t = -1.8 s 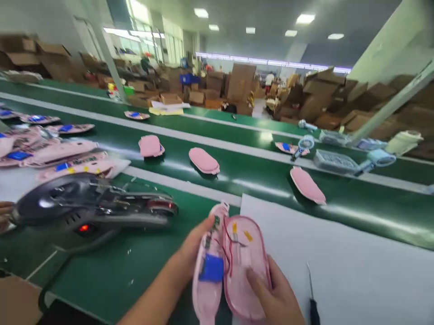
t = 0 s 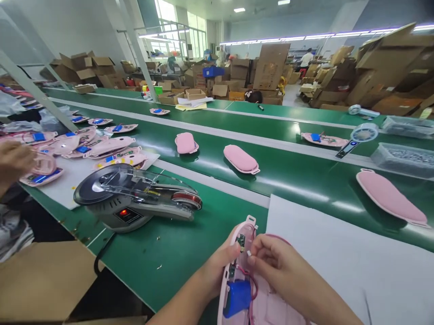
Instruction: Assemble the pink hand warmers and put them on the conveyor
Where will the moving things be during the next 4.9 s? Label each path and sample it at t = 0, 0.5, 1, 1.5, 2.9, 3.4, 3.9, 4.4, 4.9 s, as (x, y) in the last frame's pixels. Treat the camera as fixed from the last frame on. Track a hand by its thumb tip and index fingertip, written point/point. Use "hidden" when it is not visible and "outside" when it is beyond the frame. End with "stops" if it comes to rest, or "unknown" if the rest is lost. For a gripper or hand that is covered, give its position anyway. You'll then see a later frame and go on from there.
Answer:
pink hand warmer: (250, 280) (256, 278) (253, 280) (260, 285) (261, 290) (263, 297) (262, 301) (267, 305) (275, 305)
right hand: (248, 258)/(254, 263) (252, 257)/(250, 266) (258, 264)/(258, 276) (260, 265)/(264, 276) (273, 250)/(261, 248) (279, 250)/(270, 257) (261, 267)/(262, 288) (272, 279)/(278, 293) (271, 271)/(272, 287)

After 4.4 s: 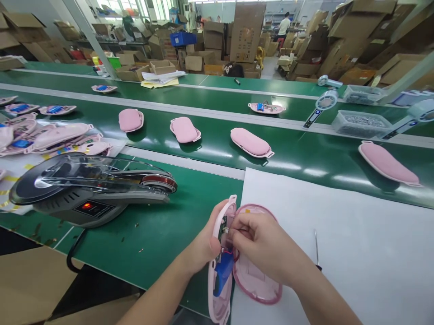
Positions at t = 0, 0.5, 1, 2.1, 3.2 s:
black-handled screwdriver: (317, 260) (317, 260) (317, 260) (317, 260) (260, 260)
left hand: (214, 241)/(235, 199) (228, 232)/(235, 201) (230, 234)/(217, 199) (211, 236)/(220, 226) (212, 232)/(201, 204)
right hand: (241, 237)/(245, 246) (240, 231)/(240, 243) (267, 252)/(273, 224) (240, 263)/(243, 223) (264, 260)/(256, 253)

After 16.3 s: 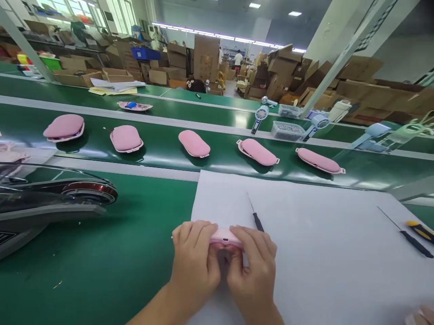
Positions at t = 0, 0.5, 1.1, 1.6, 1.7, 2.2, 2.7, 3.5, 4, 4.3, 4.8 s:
pink hand warmer: (224, 240) (225, 229) (225, 231) (249, 147) (242, 143) (251, 151) stops
pink hand warmer: (194, 144) (194, 144) (194, 144) (206, 140) (207, 143) (212, 135) (216, 211) (201, 245) (201, 242) stops
black-handled screwdriver: (255, 215) (255, 215) (255, 215) (255, 215) (255, 215) (255, 215) (255, 215) (255, 215) (261, 215) (249, 218) (216, 224)
left hand: (212, 234)/(222, 230) (214, 236)/(221, 221) (200, 219)/(206, 214) (203, 139)/(198, 141) (207, 140)/(198, 144) (219, 134)/(215, 139) (217, 196)/(215, 183) unknown
right hand: (245, 240)/(233, 229) (239, 236)/(232, 221) (256, 244)/(246, 230) (258, 148)/(256, 151) (249, 143)/(251, 143) (204, 154)/(216, 133) (196, 259)/(225, 194) (239, 244)/(233, 258) (262, 222)/(266, 219) unknown

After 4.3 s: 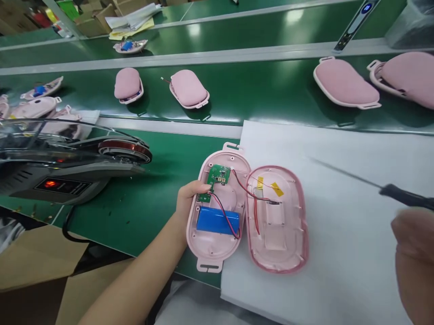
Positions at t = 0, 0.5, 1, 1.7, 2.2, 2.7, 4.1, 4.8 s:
pink hand warmer: (246, 215) (242, 212) (243, 208) (241, 211) (242, 214) (240, 216) (232, 237) (236, 248)
black-handled screwdriver: (315, 190) (270, 202) (263, 210) (259, 218) (266, 218) (311, 237) (426, 213) (426, 213)
left hand: (210, 188)/(236, 180) (214, 180)/(242, 171) (216, 181)/(251, 177) (213, 185)/(251, 178) (211, 188)/(247, 180) (210, 188)/(240, 186) (204, 186)/(243, 200) (206, 222)/(240, 176)

